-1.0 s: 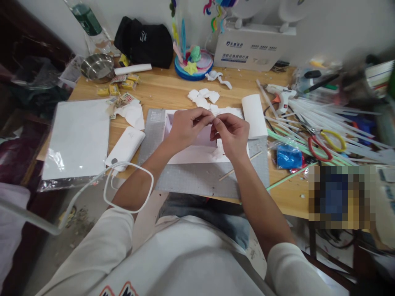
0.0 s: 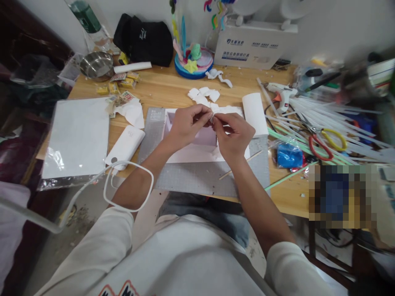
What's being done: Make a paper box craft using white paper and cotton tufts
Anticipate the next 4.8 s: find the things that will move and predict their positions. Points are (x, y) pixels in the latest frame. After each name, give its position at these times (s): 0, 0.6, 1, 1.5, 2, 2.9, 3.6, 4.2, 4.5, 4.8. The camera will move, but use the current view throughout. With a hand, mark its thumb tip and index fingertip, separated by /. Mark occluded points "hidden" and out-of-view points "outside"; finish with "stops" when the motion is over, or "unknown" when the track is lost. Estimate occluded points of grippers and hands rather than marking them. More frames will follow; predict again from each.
small white tissue piece: (212, 118) (214, 118) (214, 119) (214, 117) (215, 118) (212, 115) (206, 109) (214, 114) stops
left hand: (215, 114)/(213, 119) (213, 117)/(213, 120) (212, 116)/(212, 119) (212, 114)/(209, 117) (217, 116)/(212, 120) (207, 115)/(210, 110) (206, 107)/(201, 101) (217, 114)/(211, 116) (219, 120)/(214, 120) (216, 119)/(213, 120)
right hand: (216, 119)/(212, 118) (216, 121)/(212, 120) (218, 120)/(215, 119) (217, 116)/(216, 119) (218, 116)/(213, 117) (224, 116)/(219, 119) (218, 119)/(215, 116) (215, 116)/(218, 108) (221, 113)/(218, 117) (223, 114)/(223, 112)

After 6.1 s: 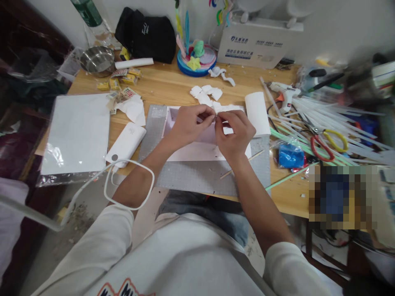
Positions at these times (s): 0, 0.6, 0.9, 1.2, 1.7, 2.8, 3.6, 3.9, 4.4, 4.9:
left hand: (213, 118)/(216, 120) (215, 116)/(216, 116) (217, 116)/(217, 117) (218, 116)/(217, 117) (218, 116)/(217, 119) (215, 118)/(216, 119) (212, 119)/(215, 118) (214, 117)/(214, 118) (214, 118)/(215, 119) (208, 116)/(208, 116)
right hand: (220, 118)/(214, 117) (222, 117)/(217, 117) (221, 117)/(216, 116) (221, 117)/(216, 116) (220, 117)/(216, 116) (220, 117)/(215, 117) (220, 118)/(214, 117) (221, 117)/(219, 115) (219, 118)/(215, 118) (225, 115)/(222, 119)

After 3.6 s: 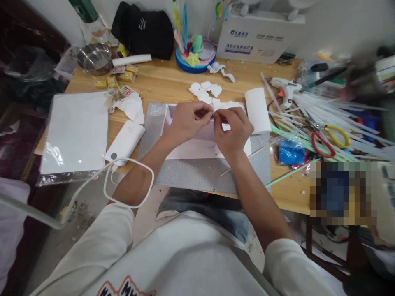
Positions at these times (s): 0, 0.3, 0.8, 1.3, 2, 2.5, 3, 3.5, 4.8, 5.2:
small white tissue piece: (214, 113) (215, 109) (214, 113) (215, 112) (215, 111) (217, 114) (215, 114) (218, 114) (207, 117) (220, 123)
left hand: (211, 116)/(214, 115) (213, 114)/(213, 115) (214, 115)/(214, 115) (207, 113)/(207, 113) (205, 105)/(204, 110) (218, 110)/(211, 113) (217, 112)/(211, 120) (214, 112)/(207, 124) (207, 120)/(203, 123) (199, 125)/(201, 126)
right hand: (219, 115)/(214, 114) (220, 113)/(218, 112) (218, 115)/(214, 115) (225, 112)/(222, 116) (225, 112)/(224, 116) (223, 114)/(223, 118) (219, 114)/(219, 119) (225, 113)/(224, 118) (210, 119)/(211, 124) (225, 109)/(221, 117)

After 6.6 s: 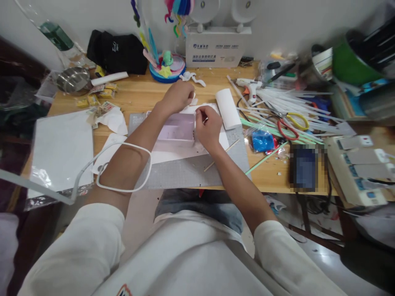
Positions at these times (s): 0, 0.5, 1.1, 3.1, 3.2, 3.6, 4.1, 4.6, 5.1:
small white tissue piece: hidden hidden hidden (189, 95) (189, 92) (192, 88) (194, 116) stops
left hand: (189, 99)/(193, 100) (189, 94)/(191, 96) (189, 92)/(188, 96) (191, 94)/(193, 89) (190, 92)/(191, 88) (193, 88)/(190, 82) (196, 114)/(196, 110) (197, 122)/(198, 115) (198, 120)/(198, 118)
right hand: (199, 110)/(196, 114) (198, 111)/(196, 115) (198, 111)/(194, 115) (187, 104)/(190, 87) (187, 102)/(189, 93) (197, 82)/(194, 83) (195, 112)/(198, 118) (197, 117)/(200, 124) (196, 119)/(197, 121)

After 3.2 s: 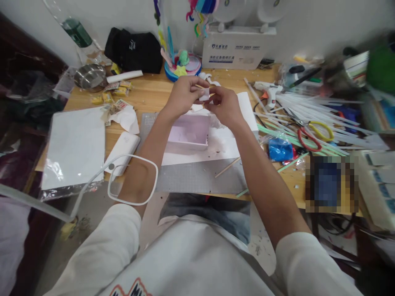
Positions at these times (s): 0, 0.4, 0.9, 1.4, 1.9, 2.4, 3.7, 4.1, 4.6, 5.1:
small white tissue piece: (204, 94) (209, 90) (210, 119) (212, 123) (211, 122) (211, 125) (211, 126) (211, 123) stops
left hand: (206, 93)/(208, 89) (210, 89)/(208, 84) (212, 117)/(212, 113) (212, 126)/(214, 118) (215, 124)/(214, 122) (214, 124)/(212, 124) (216, 122)/(210, 123) (213, 123)/(210, 118) stops
right hand: (201, 104)/(203, 94) (215, 84)/(211, 85) (211, 116)/(214, 122) (213, 121)/(215, 128) (212, 123)/(212, 124) (210, 123)/(212, 129) (212, 124)/(213, 125) (212, 125)/(213, 125) (213, 126)/(219, 113) (219, 125)/(217, 122)

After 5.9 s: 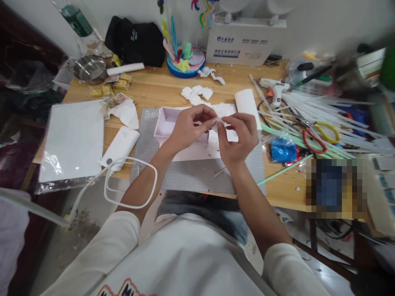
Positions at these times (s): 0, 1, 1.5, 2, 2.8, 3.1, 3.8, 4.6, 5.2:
left hand: (219, 122)/(215, 119) (221, 124)/(219, 122) (221, 121)/(219, 125) (219, 120)/(217, 124) (217, 121)/(215, 125) (218, 120)/(216, 124) (217, 122)/(222, 118) (214, 125)/(224, 120) (216, 125)/(223, 122)

